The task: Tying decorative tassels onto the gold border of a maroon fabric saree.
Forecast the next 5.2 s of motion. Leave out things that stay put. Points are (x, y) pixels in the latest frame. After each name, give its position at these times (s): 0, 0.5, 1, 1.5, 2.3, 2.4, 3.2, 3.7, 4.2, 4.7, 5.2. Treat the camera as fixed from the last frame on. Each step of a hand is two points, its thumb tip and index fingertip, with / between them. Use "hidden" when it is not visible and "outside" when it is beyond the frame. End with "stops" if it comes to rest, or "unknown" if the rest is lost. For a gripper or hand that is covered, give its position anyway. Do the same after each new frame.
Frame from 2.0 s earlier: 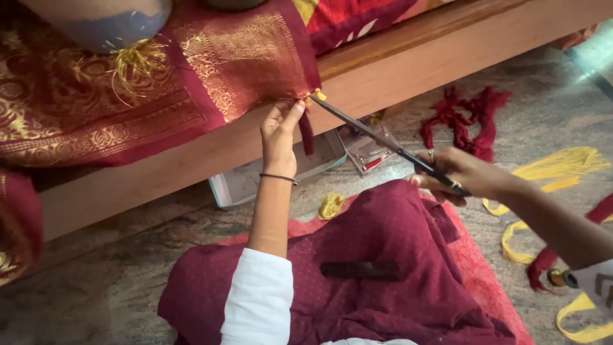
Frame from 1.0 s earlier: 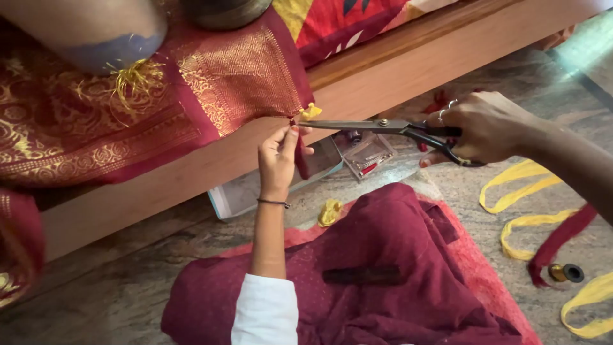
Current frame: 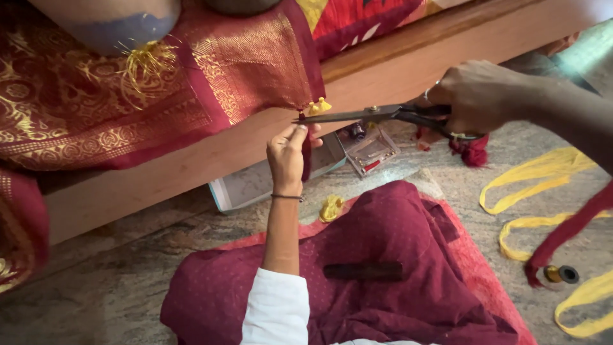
large black-handled scissors: (388, 113) (395, 118) (407, 222) (397, 301) stops
maroon thread bundle with needle: (306, 158) (310, 156) (295, 156) (305, 166) (374, 215) stops
small maroon thread offcut: hidden hidden hidden hidden (283, 170) (286, 168) (276, 174) (269, 177) stops
left hand: (302, 125)/(316, 127) (302, 126)/(315, 127) (285, 123)/(298, 124) (283, 134)/(297, 134) (280, 169)/(274, 171) (280, 164)/(273, 171) (298, 106)/(301, 103) (293, 107)/(299, 105) (295, 106)/(298, 101) (300, 100)/(302, 100) (255, 91)/(280, 84)
right hand: (431, 140)/(424, 117) (425, 147)/(426, 119) (427, 251)/(434, 238) (323, 210)/(327, 182) (441, 222)/(445, 219) (421, 190)/(417, 178) (319, 78)/(319, 77) (311, 89)/(311, 83) (320, 88)/(320, 81) (326, 89)/(326, 76) (330, 83)/(329, 70)

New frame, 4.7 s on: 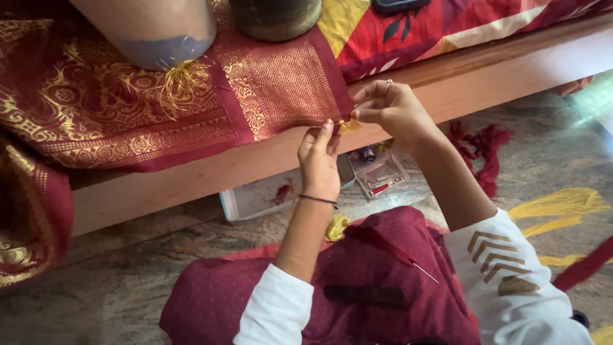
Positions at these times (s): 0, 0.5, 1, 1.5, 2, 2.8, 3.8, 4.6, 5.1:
large black-handled scissors: (421, 341) (421, 341) (421, 341) (421, 341) (421, 341) (421, 341) (421, 341) (391, 341) (395, 336)
left hand: (328, 124)/(329, 123) (288, 112)/(312, 108) (319, 115)/(322, 113) (326, 117)/(332, 115) (341, 124)/(344, 120) (345, 144)/(350, 142) (352, 121)/(362, 117) (347, 87)/(354, 89) (344, 95)/(351, 95)
right hand: (355, 116)/(356, 103) (359, 110)/(359, 97) (368, 126)/(367, 123) (378, 120)/(374, 119) (369, 152)/(366, 149) (343, 131)/(336, 136) (363, 128)/(358, 134) outside/(405, 339) outside/(408, 323)

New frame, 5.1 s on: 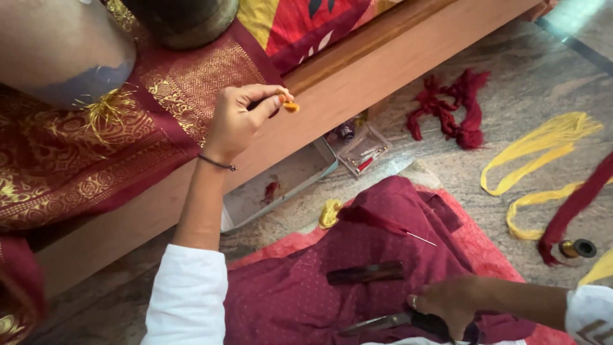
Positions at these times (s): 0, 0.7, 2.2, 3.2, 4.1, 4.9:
large black-handled scissors: (402, 319) (391, 135) (352, 125) (361, 124) (358, 118) (358, 115)
left hand: (281, 96)/(288, 94) (274, 101)/(278, 96) (265, 105)/(271, 102) (267, 107)/(271, 103) stops
right hand: (461, 340)/(414, 301) (405, 179)/(429, 170) (384, 169)/(409, 151) (389, 161)/(408, 150) (391, 153)/(404, 138) (392, 151)/(403, 133)

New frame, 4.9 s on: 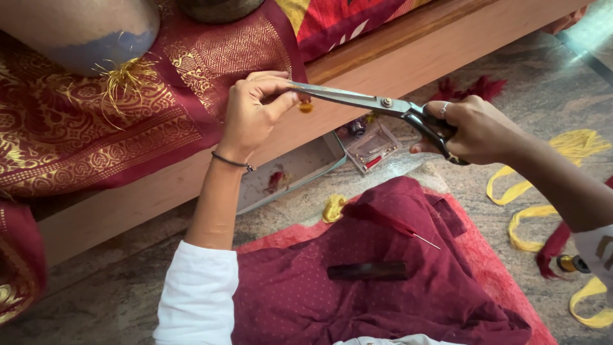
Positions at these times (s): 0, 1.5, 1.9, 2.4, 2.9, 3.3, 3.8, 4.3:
large black-handled scissors: (395, 106) (412, 100) (400, 271) (385, 317) stops
maroon thread bundle with needle: (383, 219) (383, 219) (383, 219) (383, 219) (383, 219) (383, 219) (383, 219) (400, 223)
left hand: (297, 95)/(302, 91) (302, 120)/(307, 111) (283, 127)/(285, 116) (295, 112)/(298, 109) (310, 108)/(315, 102) (272, 99)/(290, 94) (296, 109)/(305, 104) (317, 111)/(323, 107)
right hand: (417, 149)/(429, 131) (428, 144)/(438, 131) (415, 297)/(414, 276) (352, 178)/(348, 172) (319, 86)/(318, 92) (326, 87)/(323, 76) (363, 143)/(363, 134) (445, 256)/(443, 250)

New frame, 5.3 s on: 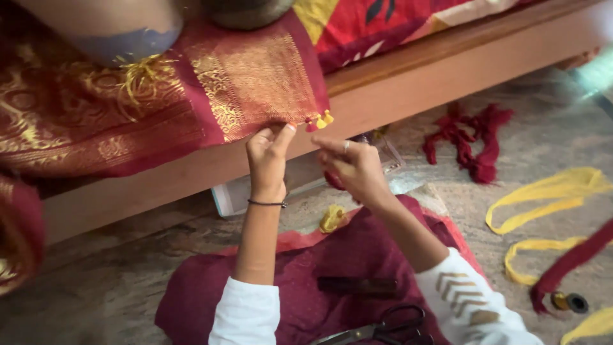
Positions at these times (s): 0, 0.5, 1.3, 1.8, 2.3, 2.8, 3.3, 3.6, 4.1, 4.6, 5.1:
maroon thread bundle with needle: (332, 176) (317, 170) (303, 174) (306, 171) (304, 172) (309, 170) (291, 174) (285, 161) (295, 167) (297, 163) (294, 161)
left hand: (290, 125)/(293, 125) (291, 128)/(294, 131) (289, 121)/(296, 127) (294, 119)/(297, 131) (296, 123)/(293, 143) (293, 122)/(289, 143) (295, 123)/(296, 133) (294, 126)/(291, 121) (295, 116)/(312, 129) (290, 112)/(304, 134) (287, 108)/(299, 131)
right hand: (322, 160)/(315, 148) (310, 136)/(306, 132) (307, 136)/(303, 134) (313, 140)/(309, 136) (313, 136)/(309, 132) (313, 137)/(308, 136) (304, 134)/(302, 126) (304, 131)/(330, 97) (312, 122)/(306, 124) (317, 126)/(309, 127) (318, 127)/(309, 125)

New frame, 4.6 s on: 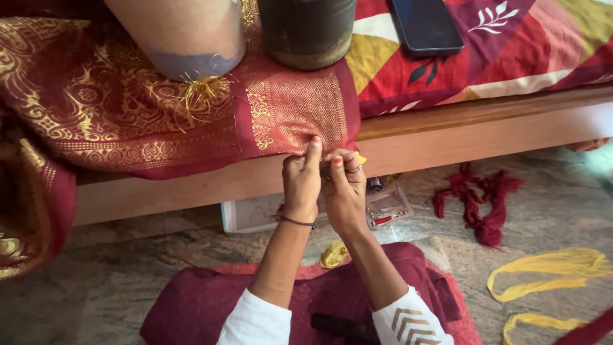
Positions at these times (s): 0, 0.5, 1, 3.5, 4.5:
maroon thread bundle with needle: (323, 190) (321, 188) (325, 170) (356, 113) (328, 221)
left hand: (315, 141)/(324, 164) (313, 137)/(320, 160) (310, 161)/(308, 153) (326, 163)/(327, 147) (320, 167)/(309, 174)
right hand: (338, 159)/(331, 159) (339, 160)/(332, 157) (351, 142)/(349, 141) (497, 110)/(494, 124) (359, 163)/(350, 175)

